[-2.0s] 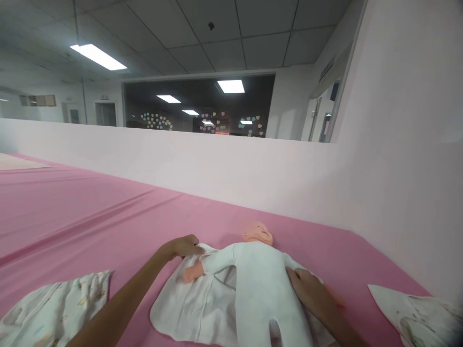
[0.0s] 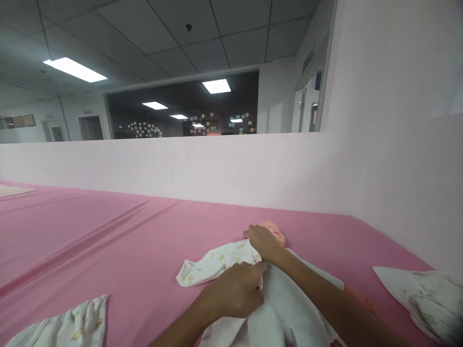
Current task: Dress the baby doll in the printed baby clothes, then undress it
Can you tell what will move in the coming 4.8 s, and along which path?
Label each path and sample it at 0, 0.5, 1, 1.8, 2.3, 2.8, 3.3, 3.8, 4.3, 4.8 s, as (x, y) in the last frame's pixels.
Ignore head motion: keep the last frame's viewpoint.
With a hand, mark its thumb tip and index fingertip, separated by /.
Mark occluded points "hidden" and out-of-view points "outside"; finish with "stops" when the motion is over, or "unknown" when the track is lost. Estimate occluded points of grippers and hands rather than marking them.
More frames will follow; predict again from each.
baby doll with white cloth body: (279, 287) (279, 287) (275, 295) stops
printed long-sleeved baby shirt: (239, 265) (250, 303) (291, 300) (302, 303) (301, 303) (304, 305) (310, 305) (307, 296) (278, 297) (277, 296)
left hand: (252, 290)/(253, 287) (274, 265)/(276, 258) (326, 296)/(324, 276) (323, 279)/(319, 269) (336, 276)/(323, 267) (345, 275)/(335, 267) (333, 280)/(321, 274) (306, 270)/(301, 263) (247, 272)/(239, 290) (260, 273)/(260, 267)
right hand: (253, 237)/(249, 244) (339, 297)/(347, 312) (352, 326)/(358, 330) (398, 301)/(399, 301) (309, 268)/(310, 261) (330, 268)/(332, 271) (346, 271)/(345, 270) (330, 279)/(324, 272) (304, 285)/(319, 294) (290, 271)/(284, 263)

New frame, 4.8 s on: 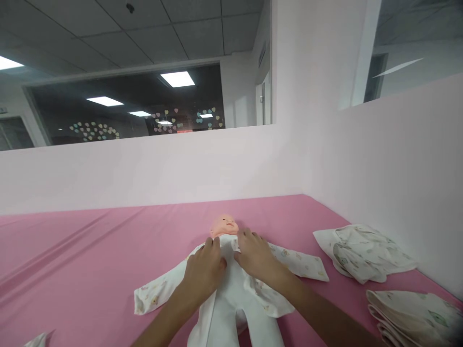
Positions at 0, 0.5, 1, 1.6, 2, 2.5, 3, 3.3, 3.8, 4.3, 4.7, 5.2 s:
left hand: (216, 259)/(218, 254) (212, 237)/(212, 245) (213, 236)/(213, 245) (219, 240)/(221, 245) (222, 239)/(215, 244) (222, 236)/(215, 243) (209, 255)/(204, 259) (213, 254)/(206, 258) (219, 251)/(213, 259) (220, 252)/(216, 260) (225, 247)/(223, 258) (225, 245)/(219, 254)
right hand: (243, 251)/(239, 245) (234, 228)/(238, 233) (231, 226)/(239, 233) (226, 228)/(231, 237) (225, 238)/(233, 245) (235, 242)/(236, 245) (232, 245)/(234, 248) (232, 244)/(227, 245) (232, 244)/(230, 247) (230, 248)/(227, 258) (229, 247)/(226, 258) (228, 244)/(222, 247)

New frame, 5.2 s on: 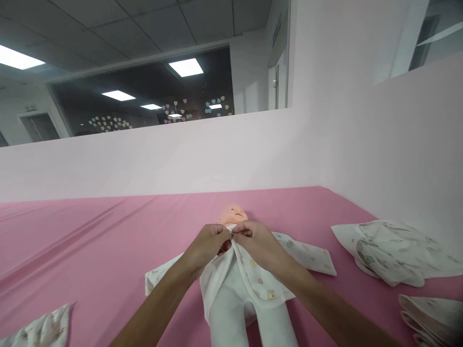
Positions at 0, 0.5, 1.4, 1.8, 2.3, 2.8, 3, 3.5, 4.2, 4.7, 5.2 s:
printed long-sleeved baby shirt: (240, 263) (241, 261) (240, 258) stops
left hand: (233, 234)/(227, 243) (237, 249)/(233, 257) (224, 275)/(229, 282) (235, 270)/(239, 280) (238, 263)/(243, 274) (236, 264)/(241, 274) (239, 260)/(238, 272) (251, 269)/(242, 272) (246, 270)/(241, 274) (251, 263)/(240, 273) (251, 257)/(240, 272)
right hand: (237, 234)/(230, 236) (245, 246)/(241, 237) (256, 276)/(254, 271) (265, 263)/(256, 269) (259, 256)/(249, 251) (255, 258)/(251, 254) (254, 257)/(251, 260) (254, 258)/(252, 270) (260, 268)/(253, 273) (261, 270)/(258, 275) (257, 268)/(255, 272)

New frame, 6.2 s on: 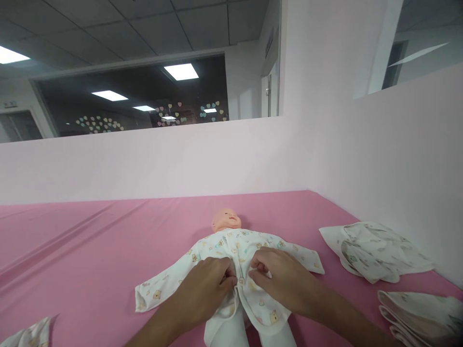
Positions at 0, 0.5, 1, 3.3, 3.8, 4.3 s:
printed long-sleeved baby shirt: (238, 269) (240, 271) (238, 272) (228, 276) stops
printed baby pants: (30, 334) (30, 334) (30, 334) (30, 334) outside hidden
left hand: (229, 275)/(228, 288) (202, 254)/(198, 265) (197, 275)/(197, 275) (189, 295)/(198, 295) unknown
right hand: (259, 267)/(264, 277) (272, 249)/(273, 256) (271, 274)/(275, 284) unknown

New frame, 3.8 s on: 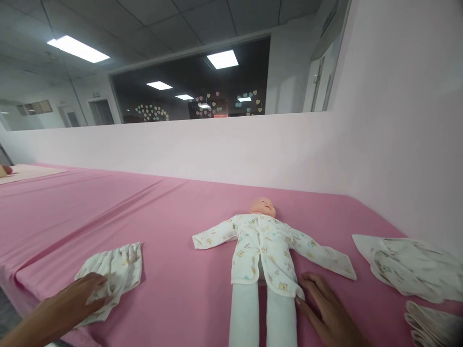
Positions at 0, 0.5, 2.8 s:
printed baby pants: (126, 267) (79, 313) hidden
right hand: (300, 297)/(295, 282) (291, 320)/(286, 311) unknown

